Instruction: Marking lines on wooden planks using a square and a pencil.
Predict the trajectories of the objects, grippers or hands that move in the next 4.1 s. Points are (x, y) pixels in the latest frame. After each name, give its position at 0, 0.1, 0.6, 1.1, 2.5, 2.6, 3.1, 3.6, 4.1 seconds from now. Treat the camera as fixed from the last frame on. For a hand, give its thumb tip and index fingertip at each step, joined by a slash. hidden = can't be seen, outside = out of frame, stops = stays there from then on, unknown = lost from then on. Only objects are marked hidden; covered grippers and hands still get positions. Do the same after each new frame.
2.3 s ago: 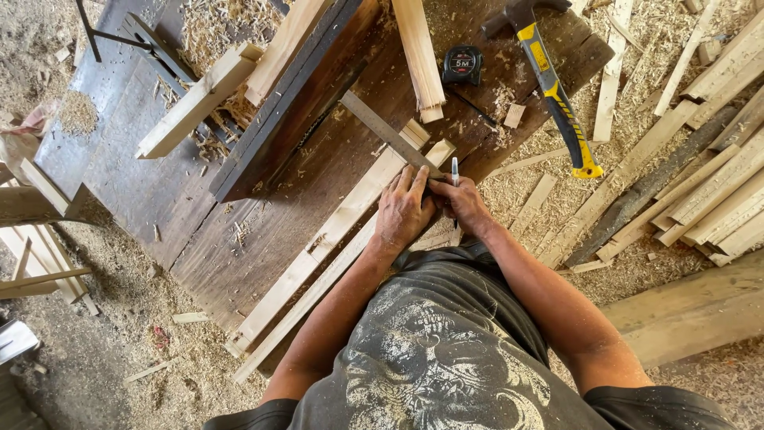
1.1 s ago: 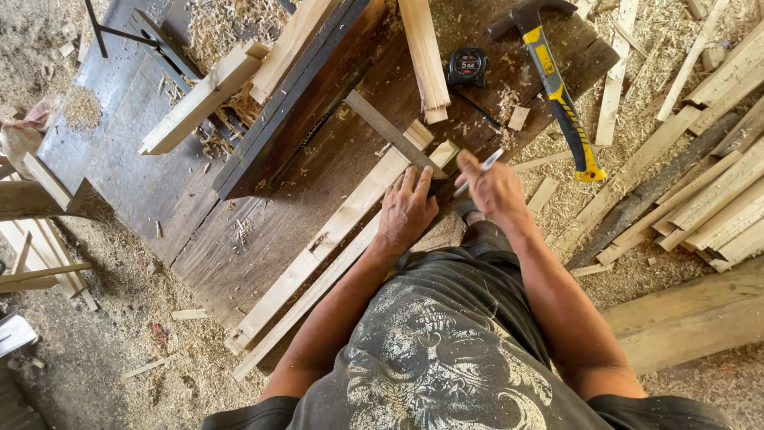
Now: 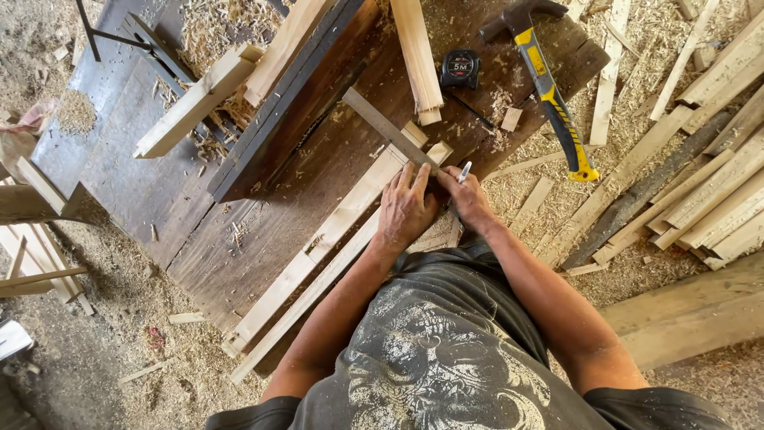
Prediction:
metal try square: (398, 137) (398, 137) (394, 135) (385, 131) (229, 334) (231, 331) (238, 330) (229, 405) outside
white pen: (463, 174) (465, 174) (465, 172) (459, 158) (446, 147) (444, 148) (460, 133) (380, 172) (347, 256)
left hand: (432, 196)/(424, 162) (431, 196)/(425, 162) (430, 196)/(423, 163) (429, 194)/(422, 162) (289, 330)/(250, 339) (292, 327)/(254, 336) (294, 329)/(258, 336) (270, 420)/(257, 421) outside
right hand: (441, 173)/(436, 181) (442, 171)/(436, 181) (445, 170)/(439, 176) (435, 150)/(432, 159) (419, 161)/(416, 156) (418, 162)/(416, 158) (430, 146)/(430, 142) (359, 186)/(360, 182) (344, 268)/(330, 254)

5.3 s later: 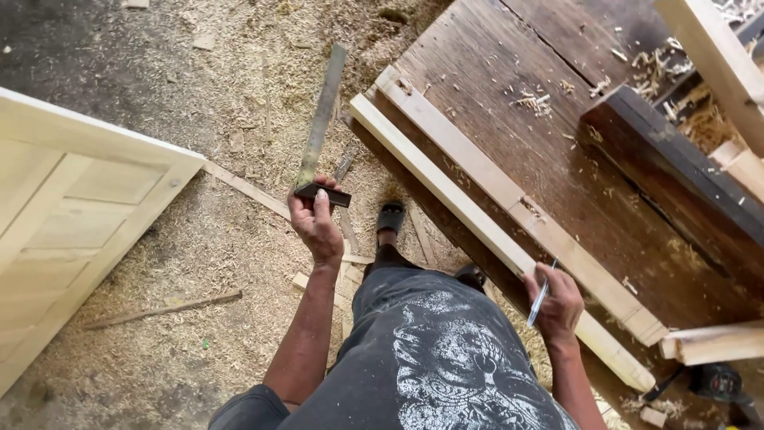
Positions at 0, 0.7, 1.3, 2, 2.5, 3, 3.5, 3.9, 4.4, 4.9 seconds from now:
metal try square: (319, 131) (417, 116) (424, 98) (430, 98) (431, 91) (423, 109) (414, 81) stops
white pen: (541, 295) (482, 212) (461, 171) (469, 169) (425, 86) (437, 77) (444, 80) (442, 83) (437, 83) (410, 76)
narrow wooden plank: (495, 236) (485, 216) (466, 168) (458, 157) (398, 119) stops
left hand: (320, 193)/(311, 181) (400, 155)/(399, 155) (412, 139)/(412, 143) (418, 140)/(416, 145) (416, 135)/(412, 142) (418, 134)/(415, 139) (402, 121)/(403, 127) (401, 121)/(401, 127) (404, 121)/(399, 130) (408, 117)/(400, 127)
right hand: (524, 275)/(539, 265) (463, 207)/(476, 180) (456, 170)/(450, 143) (463, 167)/(455, 141) (403, 105)/(405, 109) (418, 91)/(417, 92) (419, 101)/(418, 101) (417, 104)/(418, 104) (415, 103)/(415, 105) (391, 99)/(393, 98)

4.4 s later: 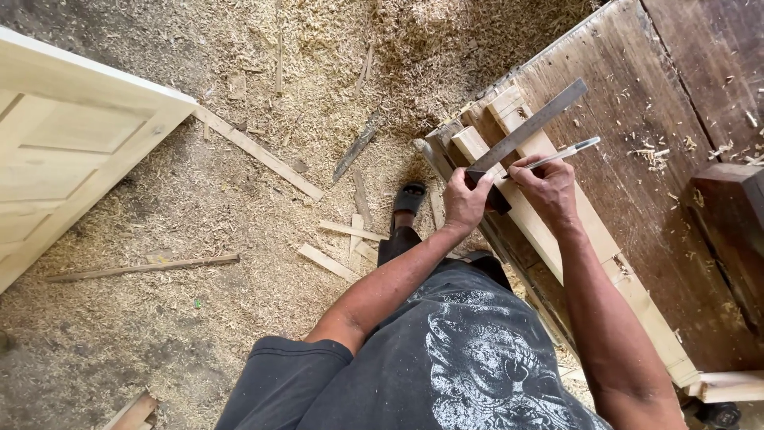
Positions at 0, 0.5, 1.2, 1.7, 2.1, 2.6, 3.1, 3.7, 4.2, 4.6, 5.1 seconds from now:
metal try square: (516, 137) (520, 133) (520, 133) (518, 132) (529, 122) (511, 147) (531, 131) (541, 272) (603, 340) (631, 383) (622, 386)
white pen: (550, 158) (520, 133) (544, 141) (541, 142) (521, 122) (533, 125) (580, 210) (644, 325) (557, 361) (569, 388) (570, 383)
narrow wooden plank: (555, 258) (555, 258) (555, 258) (555, 258) (555, 258) (555, 258) (484, 144) (553, 324) stops
left hand: (491, 175)/(478, 178) (496, 171)/(479, 173) (492, 167)/(480, 174) (493, 166)/(477, 168) (497, 165)/(479, 167) (497, 167)/(480, 171) (493, 168)/(481, 166) (488, 282)/(483, 270) (534, 341)/(529, 326) (563, 376)/(559, 366) (562, 369)/(560, 358)
right hand: (516, 168)/(514, 168) (488, 149)/(488, 147) (509, 150)/(508, 147) (505, 154)/(505, 151) (489, 140)/(490, 138) (511, 130)/(509, 133) (472, 159)/(472, 158) (608, 326)/(604, 319) (538, 361)/(540, 348) (556, 393)/(558, 377) (553, 393)/(552, 376)

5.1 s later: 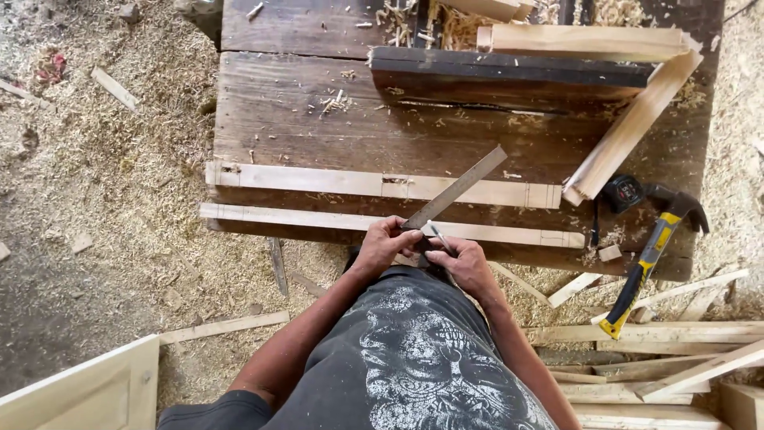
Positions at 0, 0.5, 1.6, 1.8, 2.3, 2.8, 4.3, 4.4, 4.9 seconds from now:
metal try square: (448, 197) (407, 198) (276, 116) (269, 88) (249, 82) stops
white pen: (438, 235) (399, 236) (477, 238) (489, 246) (579, 168) (613, 118) (606, 191) (615, 200) (545, 246)
narrow wooden plank: (388, 223) (388, 223) (388, 223) (388, 223) (388, 223) (388, 223) (357, 210) (344, 210) (371, 221)
left hand: (416, 234)/(415, 228) (379, 235)/(379, 231) (284, 139)/(289, 141) (281, 114)/(281, 114) (275, 164)/(252, 152) (245, 243)/(234, 239) (340, 220)/(330, 185) (331, 223)/(318, 187) (304, 198)/(296, 161)
right hand: (431, 256)/(425, 246) (392, 254)/(389, 245) (463, 250)/(462, 251) (478, 256)/(477, 257) (573, 185)/(579, 183) (598, 133)/(635, 126) (579, 196)/(581, 199) (592, 204)/(597, 207) (564, 238)/(564, 242)

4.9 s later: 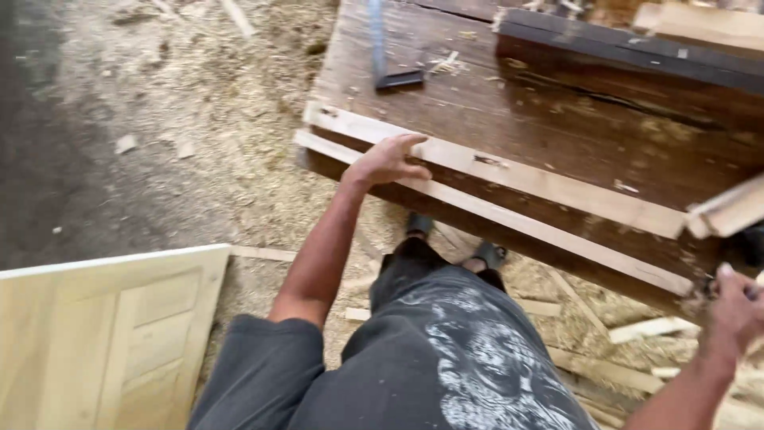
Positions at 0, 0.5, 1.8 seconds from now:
metal try square: (377, 45) (363, 29) (465, 158)
white pen: (698, 279) (582, 316) (466, 214)
left hand: (426, 172)/(424, 131) (381, 85)/(386, 61) (421, 220)/(448, 197)
right hand: (722, 273)/(720, 278) (571, 296)/(566, 303) (444, 206)/(442, 205)

